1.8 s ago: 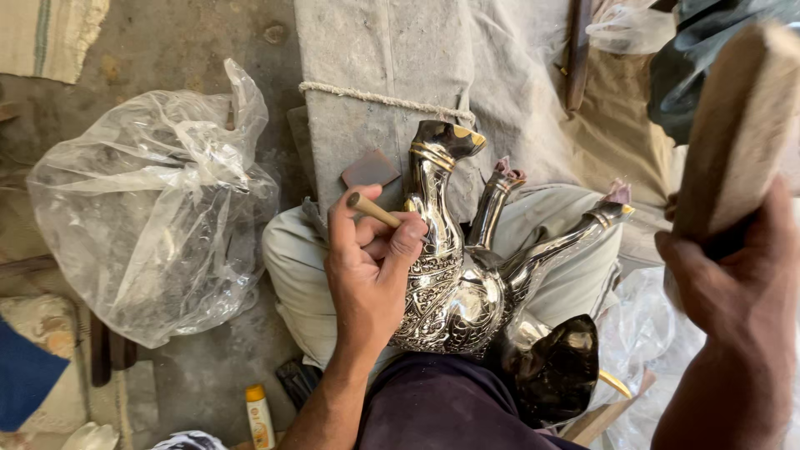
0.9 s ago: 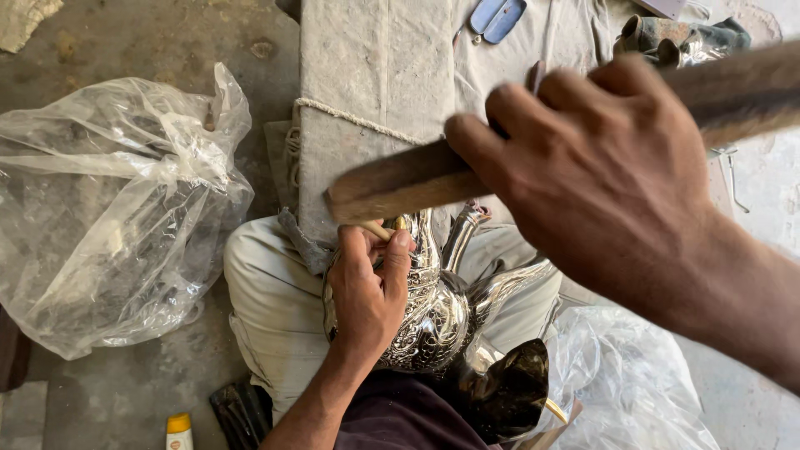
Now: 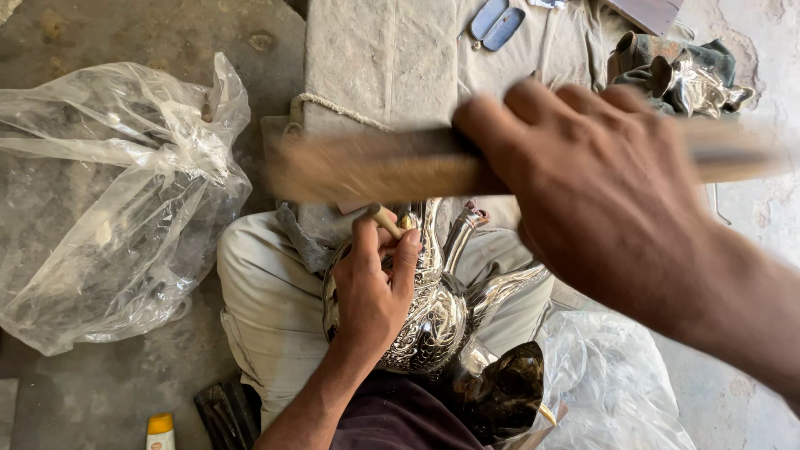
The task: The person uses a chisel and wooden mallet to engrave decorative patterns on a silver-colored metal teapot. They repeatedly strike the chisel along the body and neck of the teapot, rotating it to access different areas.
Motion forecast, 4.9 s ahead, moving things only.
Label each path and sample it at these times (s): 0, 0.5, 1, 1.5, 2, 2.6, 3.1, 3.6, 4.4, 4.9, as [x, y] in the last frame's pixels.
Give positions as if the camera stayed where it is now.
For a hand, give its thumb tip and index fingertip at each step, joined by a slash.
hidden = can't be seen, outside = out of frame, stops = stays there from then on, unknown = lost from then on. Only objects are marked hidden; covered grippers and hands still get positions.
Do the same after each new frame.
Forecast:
wooden mallet stick: [538, 160] [571, 141] [577, 150] [482, 131] [541, 131] [496, 136] [450, 138] [613, 171] [499, 106] [497, 111]
small chisel: [391, 225] [393, 227] [393, 230] [382, 221] [383, 220] [385, 220] [389, 227] [348, 220] [385, 216] [387, 215]
left hand: [413, 231]/[399, 225] [414, 234]/[401, 228] [410, 227]/[397, 228] [406, 229]/[397, 225] [407, 228]/[395, 220] [407, 226]/[397, 220] [411, 232]/[398, 232] [392, 226]/[370, 214] [408, 225]/[397, 221] [410, 226]/[401, 221]
right hand: [503, 138]/[475, 110] [567, 144]/[524, 101] [517, 132]/[494, 121] [501, 126]/[487, 113] [508, 131]/[502, 120] [512, 132]/[484, 104] [501, 159]/[470, 108] [575, 173]/[540, 132] [500, 103]/[493, 97] [495, 100]/[486, 90]

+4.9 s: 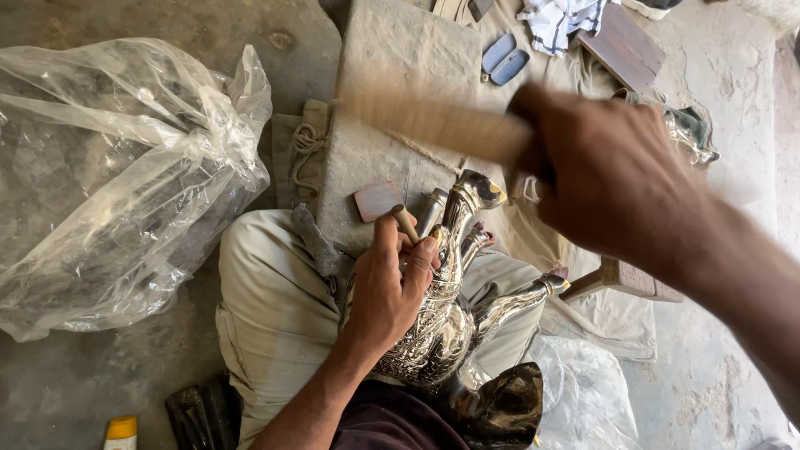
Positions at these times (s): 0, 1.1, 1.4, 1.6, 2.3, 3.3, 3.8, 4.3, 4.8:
wooden mallet stick: [538, 144] [584, 139] [527, 134] [623, 168] [524, 141] [546, 138] [553, 164] [533, 155] [626, 226]
small chisel: [409, 228] [407, 233] [408, 233] [408, 233] [414, 235] [415, 234] [394, 235] [405, 237] [342, 245]
left hand: [431, 240]/[420, 234] [433, 240]/[422, 238] [433, 241]/[421, 239] [427, 237]/[413, 233] [441, 244]/[424, 243] [435, 243]/[420, 237] [415, 238]/[403, 242] [424, 246]/[412, 244] [366, 249]/[358, 240]
right hand: [538, 134]/[529, 124] [546, 137]/[530, 130] [537, 128]/[509, 111] [574, 175]/[568, 153] [555, 155]/[533, 121] [541, 130]/[519, 93] [561, 158]/[542, 130] [511, 145]/[513, 147] [607, 271]/[619, 250]

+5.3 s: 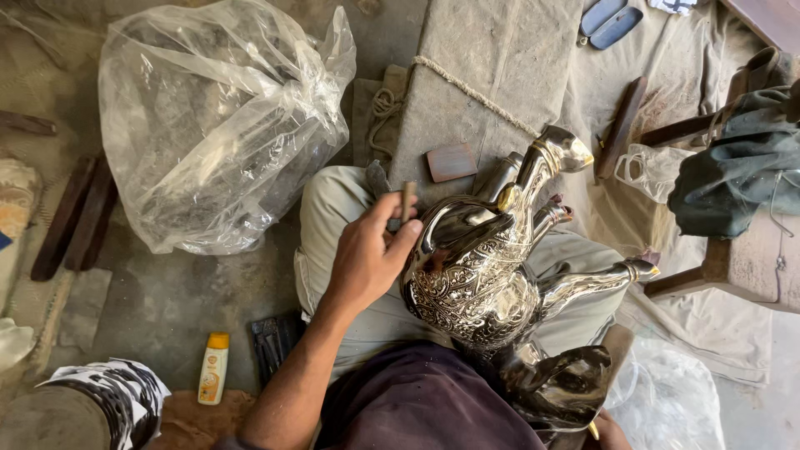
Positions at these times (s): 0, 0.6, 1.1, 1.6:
wooden mallet stick: [608, 375] [620, 391] [584, 402] [660, 374]
small chisel: [408, 207] [315, 234] [316, 225] [341, 240]
engraved silver metal elephant figure: [498, 294] [444, 297] [431, 311] [441, 315]
left hand: [414, 223]/[407, 200] [332, 240]/[337, 228] [327, 240]/[327, 227] [365, 259]/[354, 232]
right hand: [572, 397]/[565, 386] [589, 394]/[588, 381] [558, 412]/[567, 402] [612, 370]/[650, 379]

